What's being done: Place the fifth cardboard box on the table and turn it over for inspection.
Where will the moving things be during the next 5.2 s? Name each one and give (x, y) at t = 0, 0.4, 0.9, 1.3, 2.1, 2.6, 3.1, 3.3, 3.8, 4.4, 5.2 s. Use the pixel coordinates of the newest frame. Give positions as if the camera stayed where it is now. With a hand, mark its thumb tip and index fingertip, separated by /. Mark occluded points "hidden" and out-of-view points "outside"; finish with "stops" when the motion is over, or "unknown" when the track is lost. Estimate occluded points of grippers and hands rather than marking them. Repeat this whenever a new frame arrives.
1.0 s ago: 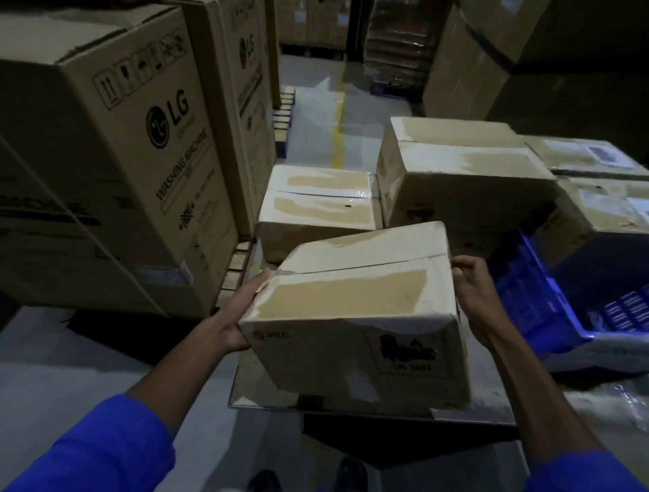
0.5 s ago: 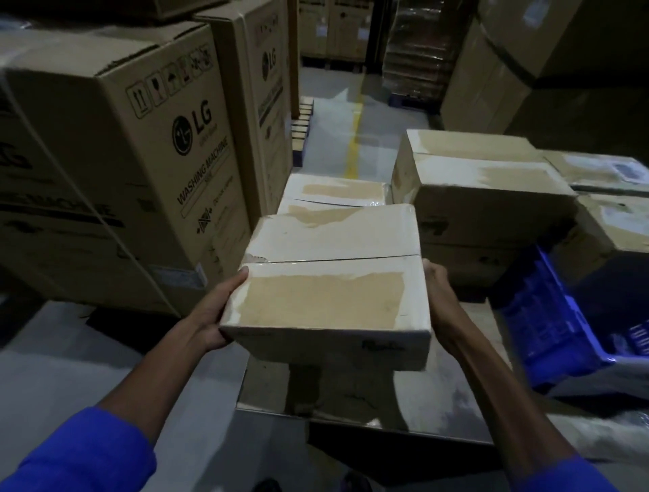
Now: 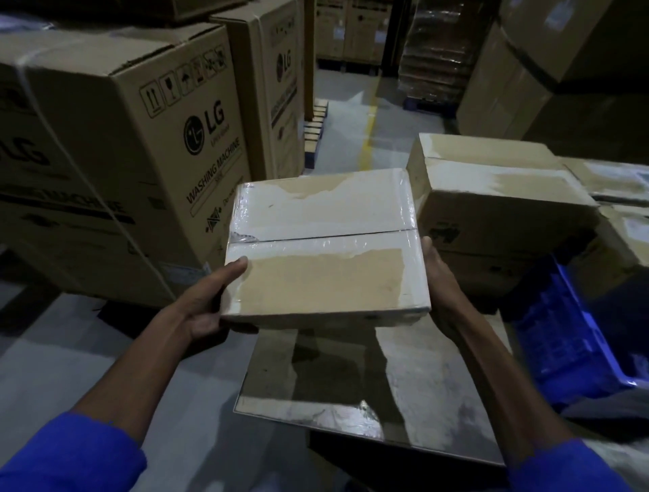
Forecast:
cardboard PICO box with white and tan top: (324, 249) (320, 193) (322, 177) (332, 175) (341, 184) (349, 183) stops
left hand: (253, 267)/(267, 274) (247, 198)/(262, 207) (264, 172)/(267, 159) (275, 164)/(275, 154) (274, 229)/(272, 230) (280, 225)/(279, 219) (285, 222)/(287, 211) (285, 222)/(288, 212) (285, 223)/(288, 209) (285, 227)/(289, 213) (286, 235)/(284, 225)
right hand: (420, 237)/(394, 248) (399, 200)/(395, 203) (394, 176)/(396, 171) (404, 177)/(411, 174) (389, 259)/(403, 248) (388, 265)/(410, 257) (388, 265)/(411, 251) (388, 265)/(413, 246) (397, 258)/(415, 243) (401, 258)/(414, 245) (393, 261)/(406, 254)

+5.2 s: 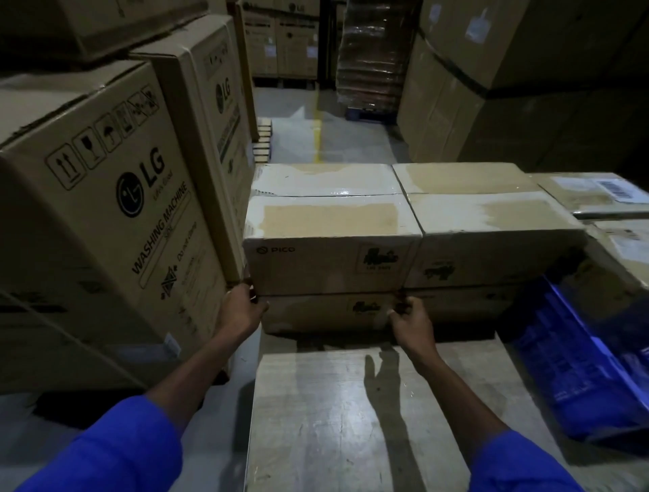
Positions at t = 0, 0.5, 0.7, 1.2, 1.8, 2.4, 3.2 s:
left hand: (265, 302)/(260, 289) (268, 296)/(259, 286) (267, 294)/(258, 285) (256, 295)/(258, 290) (253, 297)/(257, 290) (252, 297)/(257, 294) (266, 294)/(262, 292)
right hand: (390, 311)/(401, 298) (376, 312)/(391, 299) (378, 314)/(392, 300) (380, 315)/(394, 300) (380, 315)/(394, 301) (380, 314)/(393, 300) (419, 277)/(425, 253)

